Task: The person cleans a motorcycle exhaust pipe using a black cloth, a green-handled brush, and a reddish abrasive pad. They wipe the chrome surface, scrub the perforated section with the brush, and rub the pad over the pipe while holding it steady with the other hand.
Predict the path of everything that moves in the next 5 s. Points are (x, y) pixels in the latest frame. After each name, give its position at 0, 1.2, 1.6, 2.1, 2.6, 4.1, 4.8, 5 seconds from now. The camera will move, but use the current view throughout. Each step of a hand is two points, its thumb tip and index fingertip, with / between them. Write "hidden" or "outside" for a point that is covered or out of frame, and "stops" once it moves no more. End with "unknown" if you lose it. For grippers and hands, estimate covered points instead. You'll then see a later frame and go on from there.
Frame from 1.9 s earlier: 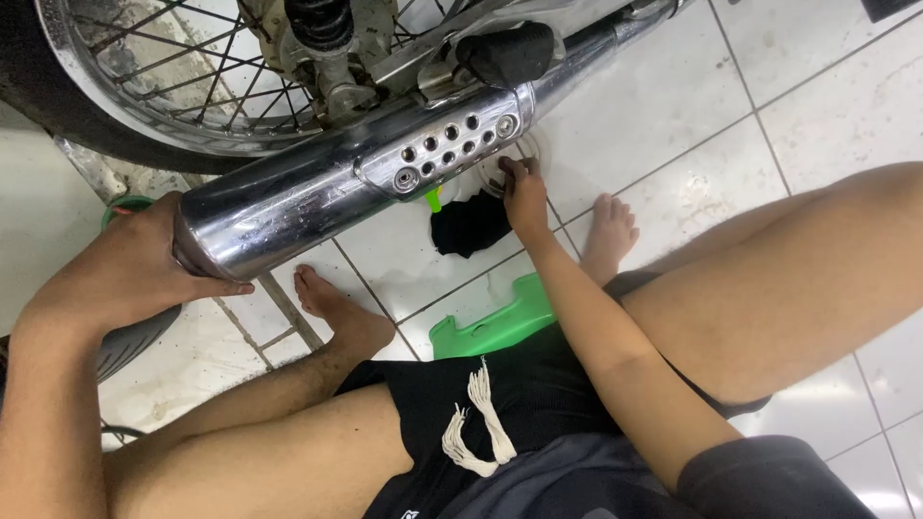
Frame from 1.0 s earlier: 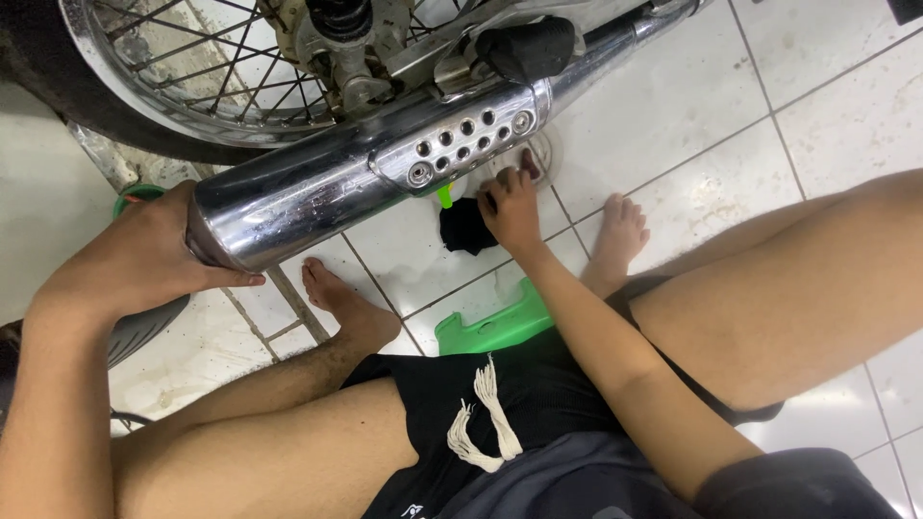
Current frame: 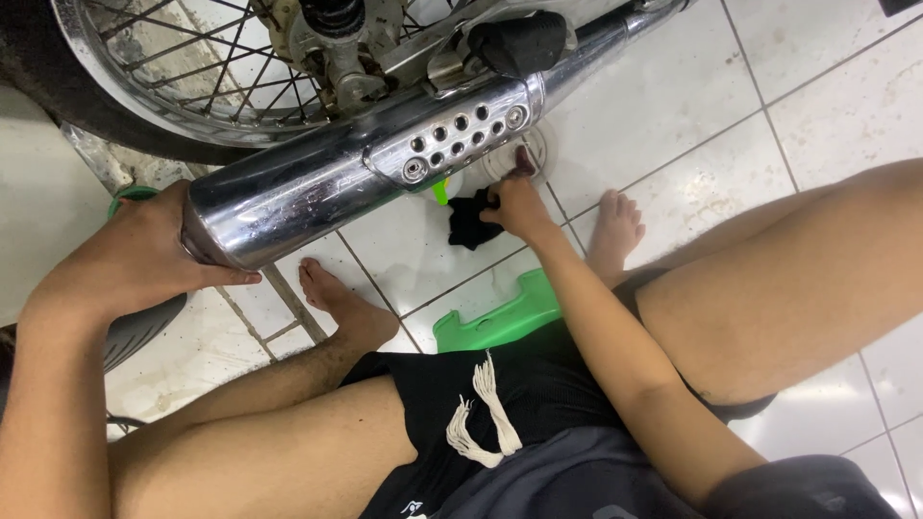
black cloth: (473, 219) (476, 122) (487, 106) (453, 122) (445, 123) (357, 156) (320, 169) (333, 162)
left hand: (254, 282)/(223, 197) (256, 289)/(238, 201) (255, 288)/(239, 196) (252, 285)/(231, 200) (262, 279)/(211, 210) (262, 287)/(214, 206) (254, 288)/(207, 212) (253, 289)/(208, 213)
right hand: (482, 219)/(491, 204) (417, 193)/(396, 168) (460, 160)/(450, 122) (399, 190)/(382, 151) (394, 173)/(374, 131) (334, 232)/(294, 207) (300, 241)/(256, 219) (295, 228)/(249, 190)

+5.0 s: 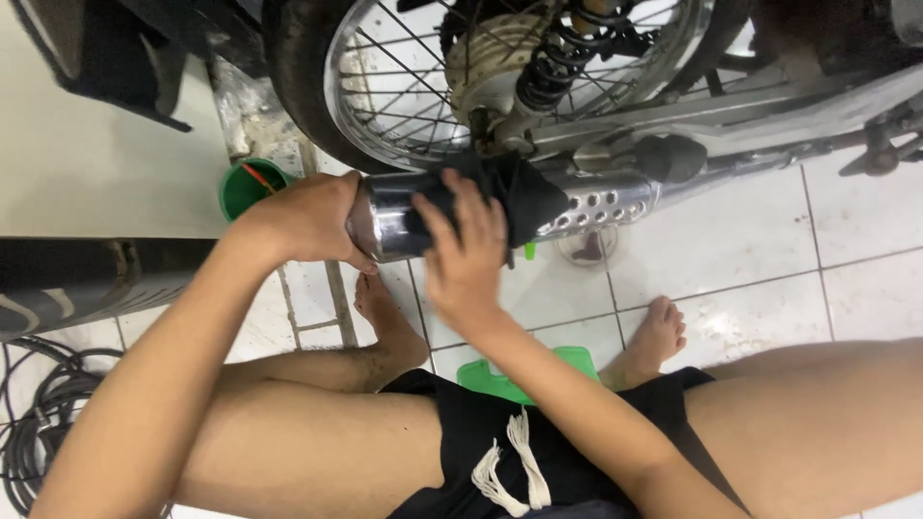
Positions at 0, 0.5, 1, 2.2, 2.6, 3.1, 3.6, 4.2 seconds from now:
black cloth: (505, 199) (452, 207) (467, 211) (619, 196) (632, 200) (628, 208) (642, 210) (670, 193)
left hand: (374, 276)/(355, 203) (367, 268)/(348, 211) (374, 274)/(359, 207) (386, 280)/(362, 209) (381, 274)/(359, 207) (371, 276)/(369, 206) (376, 278)/(383, 196) (374, 277)/(369, 196)
right hand: (432, 238)/(414, 197) (402, 268)/(355, 252) (449, 276)/(404, 259) (601, 233)/(595, 208) (622, 234)/(619, 204) (619, 244)/(619, 214) (632, 237)/(640, 207) (652, 228)/(655, 197)

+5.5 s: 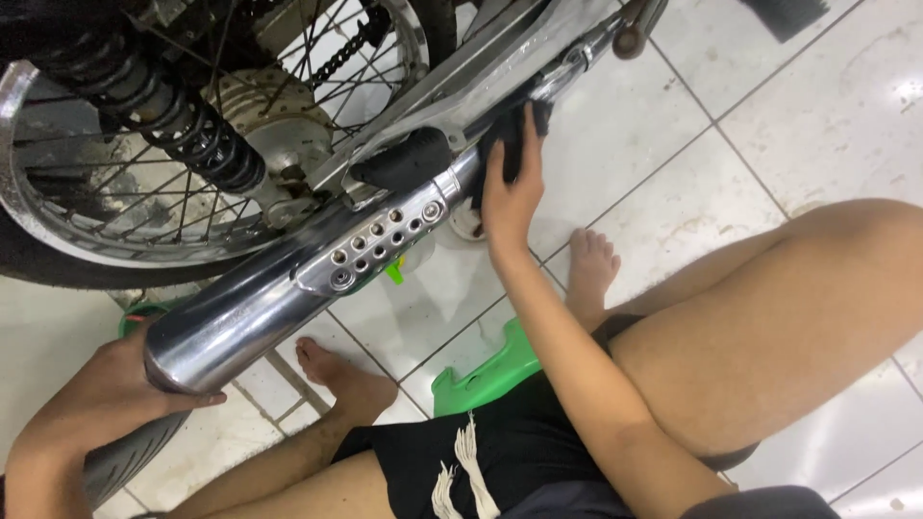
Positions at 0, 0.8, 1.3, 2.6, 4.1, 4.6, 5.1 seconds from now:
black cloth: (509, 141) (526, 119) (519, 116) (426, 230) (336, 257) (339, 258) (394, 235)
left hand: (223, 401)/(192, 325) (230, 393)/(192, 325) (224, 394)/(195, 323) (218, 412)/(205, 322) (221, 408)/(212, 319) (233, 402)/(194, 338) (224, 403)/(207, 328)
right hand: (502, 142)/(529, 106) (501, 131)/(516, 94) (507, 133)/(515, 98) (423, 277)/(392, 267) (331, 305)/(294, 307) (347, 328)/(322, 315) (412, 274)/(392, 275)

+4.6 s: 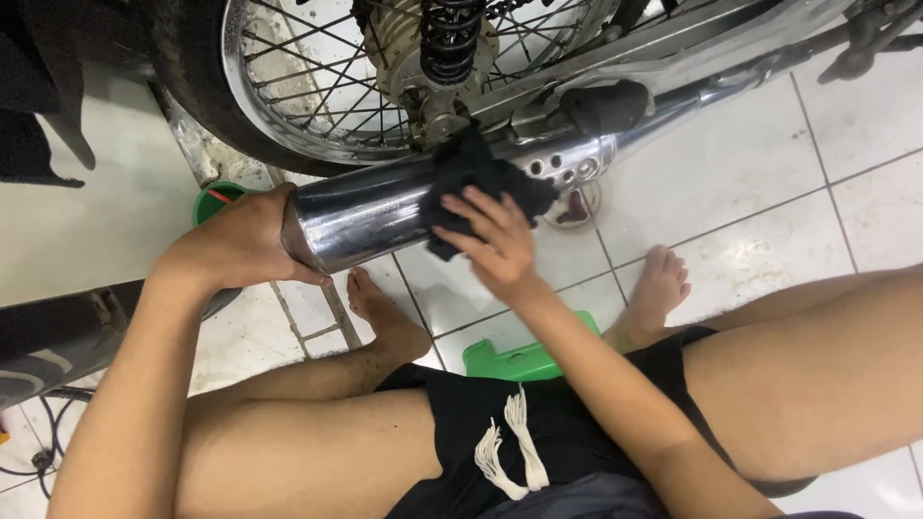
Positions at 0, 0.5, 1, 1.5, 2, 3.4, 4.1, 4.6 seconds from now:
black cloth: (485, 182) (536, 179) (514, 217) (496, 252) (507, 250) (490, 282) stops
spray bottle with green head and yellow nozzle: (500, 223) (500, 223) (500, 223) (500, 223) (500, 223) (500, 223) (516, 246) (525, 264)
left hand: (339, 286)/(312, 216) (329, 285)/(325, 212) (330, 286)/(330, 207) (332, 287)/(327, 209) (332, 288)/(328, 205) (327, 289)/(325, 198) (328, 291)/(323, 201) (330, 288)/(323, 209)
right hand: (464, 253)/(436, 235) (529, 225)/(511, 220) (492, 243)/(478, 234) (494, 258)/(498, 250) (505, 256)/(510, 252) (466, 239)/(492, 225) (502, 234)/(502, 222) (504, 242)/(505, 246)

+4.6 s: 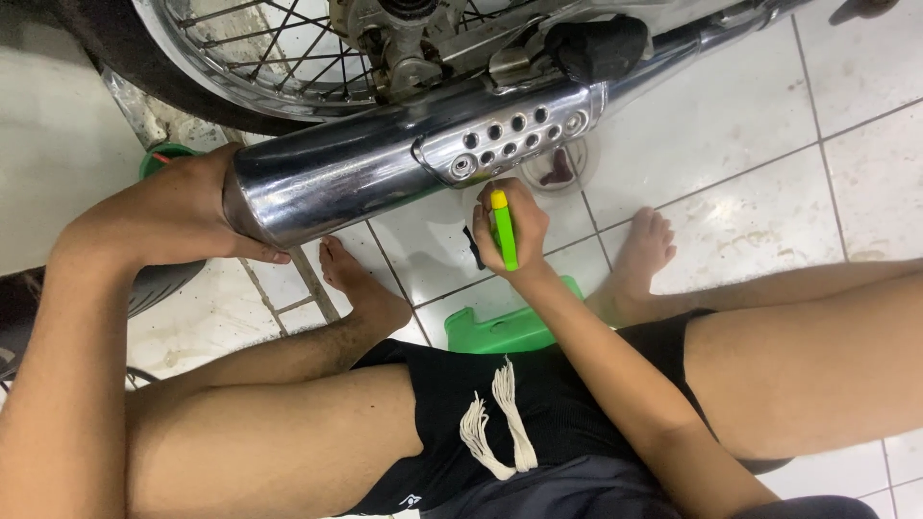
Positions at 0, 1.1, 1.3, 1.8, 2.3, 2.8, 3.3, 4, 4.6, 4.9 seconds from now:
spray bottle with green head and yellow nozzle: (505, 231) (510, 241) (499, 241) (444, 292) (542, 232) (510, 245) (522, 238) (484, 264) (496, 256) (472, 281)
left hand: (286, 264)/(275, 173) (295, 274)/(267, 183) (296, 279)/(270, 185) (290, 273)/(258, 170) (283, 276)/(272, 158) (293, 274)/(278, 161) (282, 268)/(278, 151) stops
right hand: (483, 207)/(483, 211) (482, 210)/(481, 215) (463, 214)/(467, 224) (395, 281)/(409, 288) (516, 197)/(514, 212) (469, 214)/(479, 230) (486, 211)/(495, 227) (448, 243)/(454, 253) (459, 228)/(468, 244) (428, 262)/(443, 271)

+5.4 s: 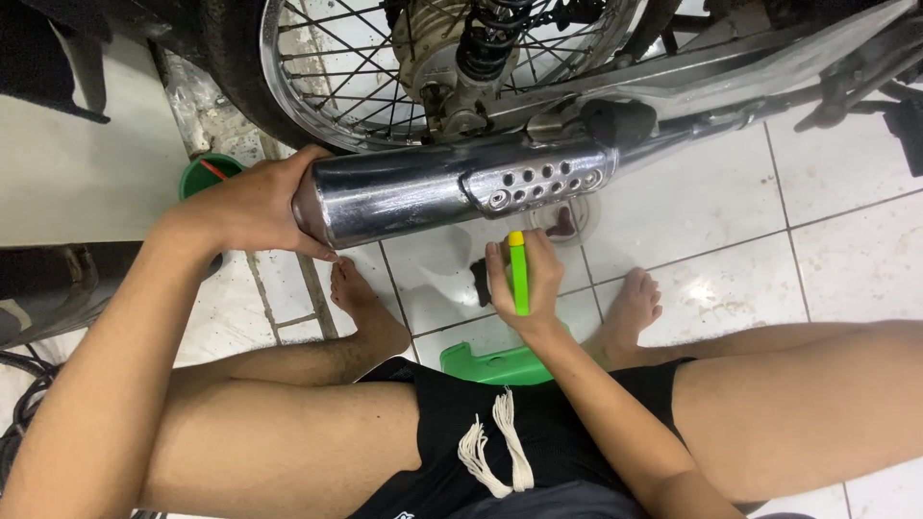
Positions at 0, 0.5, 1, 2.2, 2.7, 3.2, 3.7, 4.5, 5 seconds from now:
spray bottle with green head and yellow nozzle: (519, 272) (476, 297) (528, 265) (515, 244) (508, 238) stops
reddish abrasive pad: (562, 223) (562, 223) (562, 223) (562, 223) (562, 223) (562, 221) (562, 220) (630, 205) (590, 189)
right hand: (494, 244)/(500, 256) (444, 279)/(457, 287) (499, 236)/(508, 250) (475, 234)/(493, 219) (470, 249)/(491, 211) (541, 223)/(546, 200) (538, 228)/(547, 218) (622, 192)/(652, 175) (570, 182)/(620, 158)

